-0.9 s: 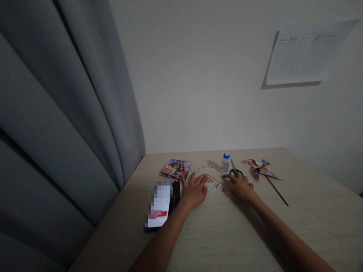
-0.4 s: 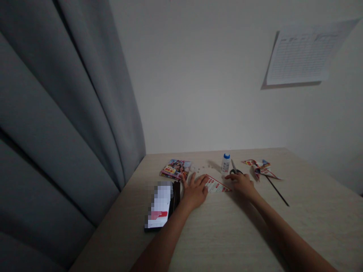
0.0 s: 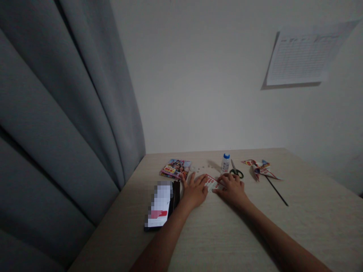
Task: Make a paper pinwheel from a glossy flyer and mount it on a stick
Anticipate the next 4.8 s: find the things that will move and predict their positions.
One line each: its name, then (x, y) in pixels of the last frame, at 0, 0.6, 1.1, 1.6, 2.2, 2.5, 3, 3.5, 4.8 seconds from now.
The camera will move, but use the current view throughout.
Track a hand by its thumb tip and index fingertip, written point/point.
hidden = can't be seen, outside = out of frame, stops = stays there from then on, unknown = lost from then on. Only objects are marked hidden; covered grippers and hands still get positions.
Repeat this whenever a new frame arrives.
right hand: (215, 191)/(217, 182) (224, 190)/(221, 179) (233, 189)/(227, 178) unknown

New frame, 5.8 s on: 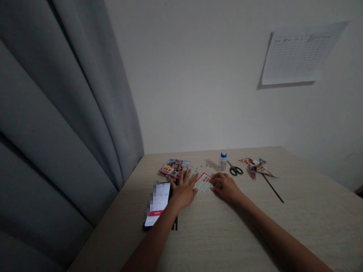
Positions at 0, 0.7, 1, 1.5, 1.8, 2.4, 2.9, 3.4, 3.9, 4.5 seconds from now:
left hand: (196, 189)/(198, 174) (186, 191)/(188, 174) (182, 192)/(184, 174) (192, 187)/(191, 172) (206, 189)/(201, 173) (204, 189)/(197, 171) (195, 189)/(192, 172) (187, 190)/(186, 172) (184, 189)/(183, 172) (204, 189)/(196, 172)

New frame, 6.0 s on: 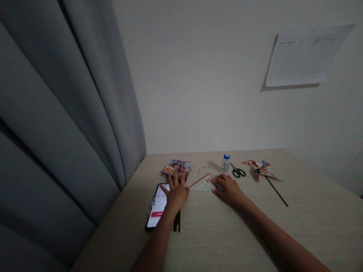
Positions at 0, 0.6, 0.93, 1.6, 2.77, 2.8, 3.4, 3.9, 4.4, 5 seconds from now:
square glossy flyer sheet: (206, 184) (206, 187) (209, 190) stops
left hand: (186, 188)/(183, 170) (192, 188)/(191, 172) (206, 195)/(207, 182) (206, 197)/(206, 185) stops
right hand: (215, 191)/(213, 184) (216, 191)/(212, 184) (216, 191)/(211, 184) (222, 188)/(220, 177) (220, 188)/(220, 179) (220, 188)/(220, 179) (223, 185)/(221, 178) (227, 183)/(222, 178) (227, 180)/(222, 179) (231, 178)/(226, 178)

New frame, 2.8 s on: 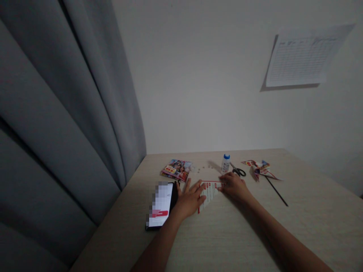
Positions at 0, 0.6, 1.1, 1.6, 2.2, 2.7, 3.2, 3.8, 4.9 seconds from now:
square glossy flyer sheet: (209, 191) (209, 191) (210, 191) (209, 191) (209, 192) (207, 188) (207, 183) stops
left hand: (205, 197)/(206, 185) (205, 197)/(206, 185) (205, 197)/(206, 185) (205, 197)/(205, 185) (205, 197)/(205, 185) (201, 191)/(200, 180) (200, 190)/(198, 183) (195, 188)/(196, 185) (195, 182)/(195, 189)
right hand: (220, 188)/(220, 179) (223, 185)/(221, 178) (227, 182)/(222, 178) (226, 180)/(222, 178) (231, 178)/(226, 178) (218, 185)/(217, 181) (219, 185)/(219, 181) (220, 183)/(219, 180) (223, 183)/(225, 187)

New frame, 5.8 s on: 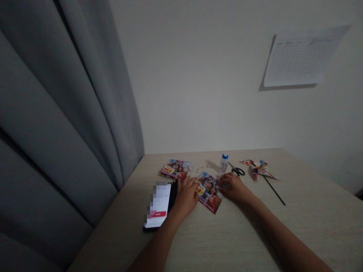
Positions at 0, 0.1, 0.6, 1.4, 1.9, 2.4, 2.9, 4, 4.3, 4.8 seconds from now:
left hand: (196, 193)/(200, 186) (197, 193)/(203, 186) (203, 194)/(203, 184) (206, 196)/(203, 182) (206, 196)/(202, 182) (205, 195)/(201, 182) (205, 195)/(202, 182) (203, 193)/(201, 180) stops
right hand: (220, 188)/(217, 186) (219, 186)/(217, 186) (211, 190)/(205, 182) (213, 192)/(210, 180) (215, 193)/(213, 180) (230, 179)/(225, 179) (239, 173)/(238, 171) (236, 178)/(238, 179) (236, 177)/(237, 177) (237, 172)/(237, 169)

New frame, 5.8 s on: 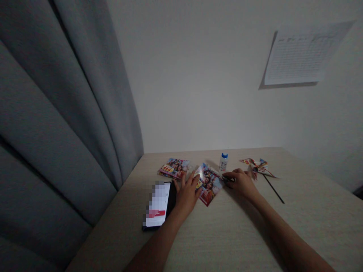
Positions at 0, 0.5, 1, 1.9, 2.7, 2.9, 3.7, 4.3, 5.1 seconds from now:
square glossy flyer sheet: (206, 183) (207, 182) (206, 178) (207, 174) (198, 166) (198, 165) (195, 161) stops
black-handled scissors: (225, 178) (223, 179) (224, 175) (223, 172) (222, 175) (221, 181) (215, 189) (212, 193) (211, 193)
left hand: (200, 189)/(200, 176) (201, 188)/(201, 175) (198, 187)/(194, 186) (204, 188)/(202, 188) (202, 181)/(198, 181) (202, 178)/(198, 179) (201, 174)/(197, 175) stops
right hand: (228, 181)/(223, 175) (226, 182)/(220, 175) (227, 179)/(223, 171) (227, 177)/(223, 169) (221, 180)/(221, 176) (219, 183)/(217, 180) (213, 192)/(211, 190) (211, 196)/(209, 194) (210, 197)/(208, 195)

